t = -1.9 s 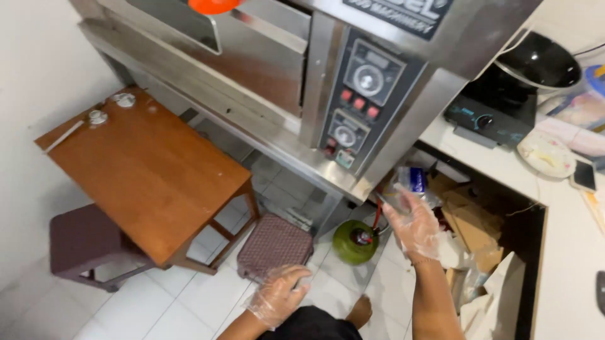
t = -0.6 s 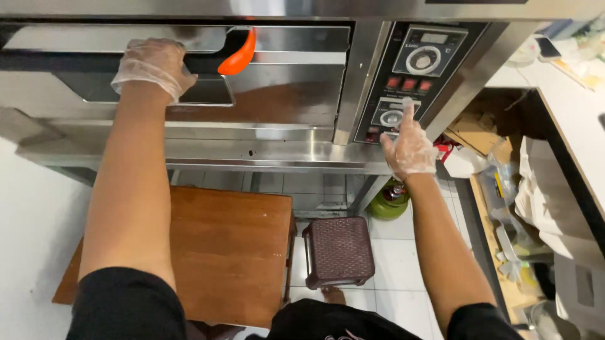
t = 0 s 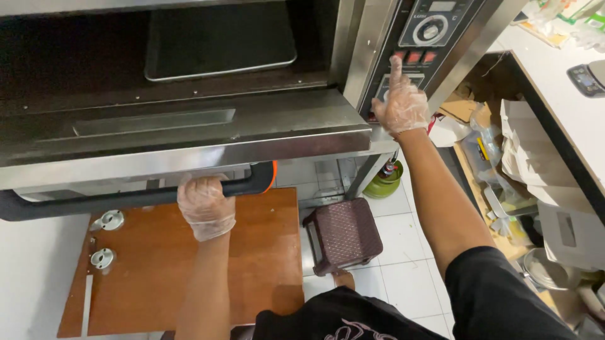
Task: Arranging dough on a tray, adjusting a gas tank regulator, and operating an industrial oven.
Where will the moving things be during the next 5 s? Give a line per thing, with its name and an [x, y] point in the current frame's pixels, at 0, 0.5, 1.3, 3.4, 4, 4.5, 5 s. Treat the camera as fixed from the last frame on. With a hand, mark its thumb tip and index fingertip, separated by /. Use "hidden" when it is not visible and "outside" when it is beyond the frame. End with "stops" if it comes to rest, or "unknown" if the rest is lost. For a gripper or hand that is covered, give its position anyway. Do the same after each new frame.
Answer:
steel oven door with black handle: [165, 140] [172, 142] [165, 168] stops
empty stained baking tray: [220, 40] [220, 40] [201, 47] outside outside [233, 306] [220, 281]
left hand: [223, 176]/[219, 183] [223, 175]/[222, 183] [247, 204]/[233, 205] outside outside outside outside/[259, 336]
right hand: [373, 106]/[397, 63] [388, 100]/[413, 58] [268, 88]/[265, 76] outside [397, 306]/[396, 282] [420, 259]/[427, 237] [432, 108]/[475, 86]

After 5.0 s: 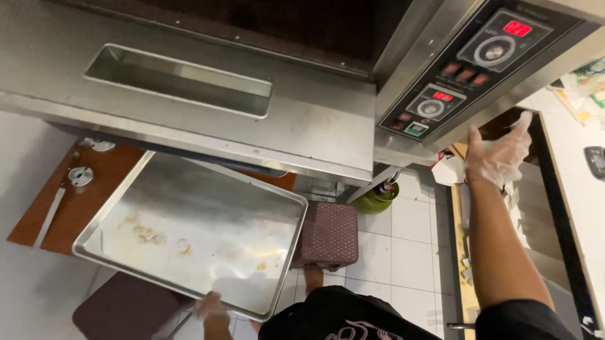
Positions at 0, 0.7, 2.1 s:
steel oven door with black handle: [180, 99] [180, 99] [202, 87]
empty stained baking tray: [197, 234] [225, 224] [225, 224]
left hand: [219, 309]/[218, 301] [225, 236]/[208, 230] [264, 163]/[247, 162]
right hand: [469, 130]/[520, 120] [467, 87]/[539, 93] [477, 164]/[511, 140]

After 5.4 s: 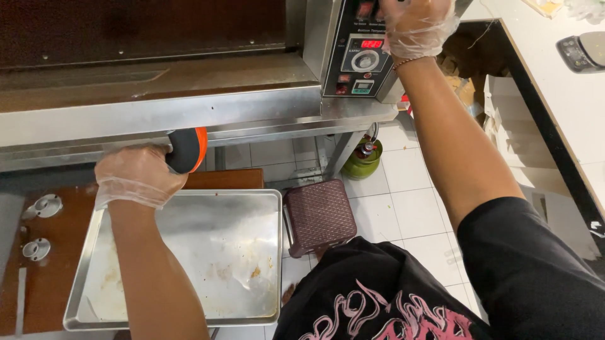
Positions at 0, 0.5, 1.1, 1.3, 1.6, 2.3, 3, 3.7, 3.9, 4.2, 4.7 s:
steel oven door with black handle: [142, 109] [158, 99] [170, 102] [170, 101] [170, 100] [167, 102] [169, 101] [191, 36] [263, 42] hidden hidden
left hand: [184, 154]/[168, 166] [178, 154]/[167, 173] [181, 156]/[161, 168] [177, 155]/[160, 168] [182, 160]/[159, 167] [177, 157]/[159, 171] [184, 151]/[160, 175] [214, 129]/[196, 119] [237, 170]/[231, 163] unknown
right hand: outside/[397, 3] [353, 64]/[380, 52] [356, 56]/[380, 52] [357, 58]/[376, 59] [355, 61]/[368, 65] [354, 60]/[375, 60] [355, 67]/[392, 59] [441, 315]/[455, 311] outside outside [602, 277]/[600, 277]

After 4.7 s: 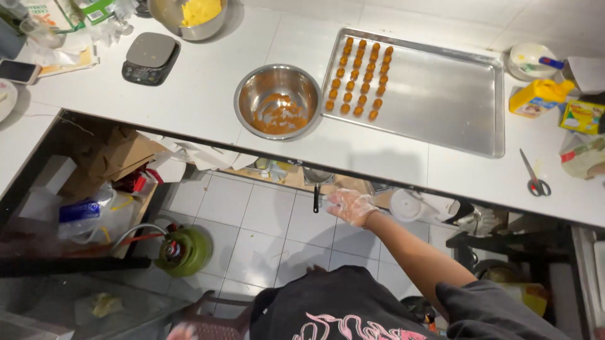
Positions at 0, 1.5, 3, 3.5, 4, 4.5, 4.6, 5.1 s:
steel bowl of brown sugar: [277, 101] [291, 64] hidden [276, 56] stops
red and cream palm sugar packet: [584, 158] hidden outside outside [341, 130] [276, 115] [272, 120] [268, 99]
left hand: [192, 310]/[198, 304] [201, 71]/[199, 77] unknown
right hand: [328, 209]/[333, 199] [302, 106]/[304, 109] [595, 149]/outside [593, 125]/outside [339, 135]/[347, 109] [275, 124]/[288, 90] [269, 127]/[286, 95] [264, 111]/[282, 95]

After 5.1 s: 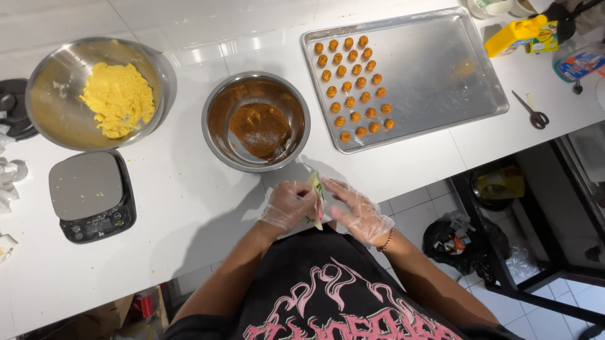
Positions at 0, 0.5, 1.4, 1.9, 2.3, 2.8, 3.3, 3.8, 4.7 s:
red and cream palm sugar packet: [316, 200] [325, 205] [341, 197] [352, 178] [319, 147] [320, 145] [317, 144] [300, 137] [327, 147]
left hand: [323, 200]/[319, 209] [322, 204]/[323, 205] [357, 222]/[343, 174] [349, 215]/[334, 168] [354, 189]/[341, 162] [356, 165]/[351, 161] [352, 158]/[345, 151] [335, 150]/[327, 140] [320, 167]/[302, 149]
right hand: [321, 217]/[320, 182] [319, 206]/[334, 211] [358, 199]/[366, 215] [366, 164]/[371, 145] [307, 158]/[315, 126] [298, 149]/[306, 135] [298, 144]/[306, 131] [291, 139]/[297, 127] [305, 168]/[320, 123]

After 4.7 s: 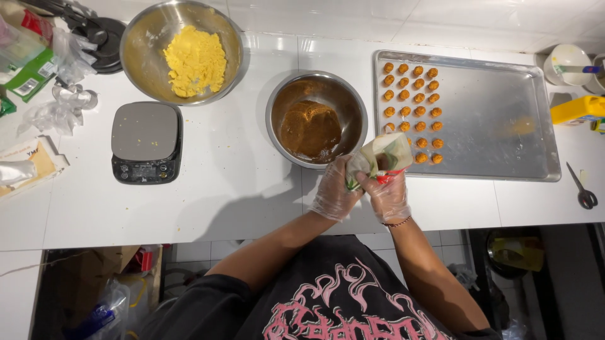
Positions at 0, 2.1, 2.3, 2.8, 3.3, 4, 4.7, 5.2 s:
steel bowl of brown sugar: [316, 119] [316, 119] [316, 119] [316, 119] [316, 119] [316, 119] [315, 128] [274, 121]
red and cream palm sugar packet: [380, 162] outside outside outside outside hidden hidden hidden
left hand: [367, 179]/[355, 157] outside outside outside outside outside/[457, 314] outside [118, 221]/[107, 211]
right hand: [353, 176]/[381, 138] outside outside outside outside [554, 228]/[560, 200] [283, 142]/[272, 125] [174, 203]/[166, 177]

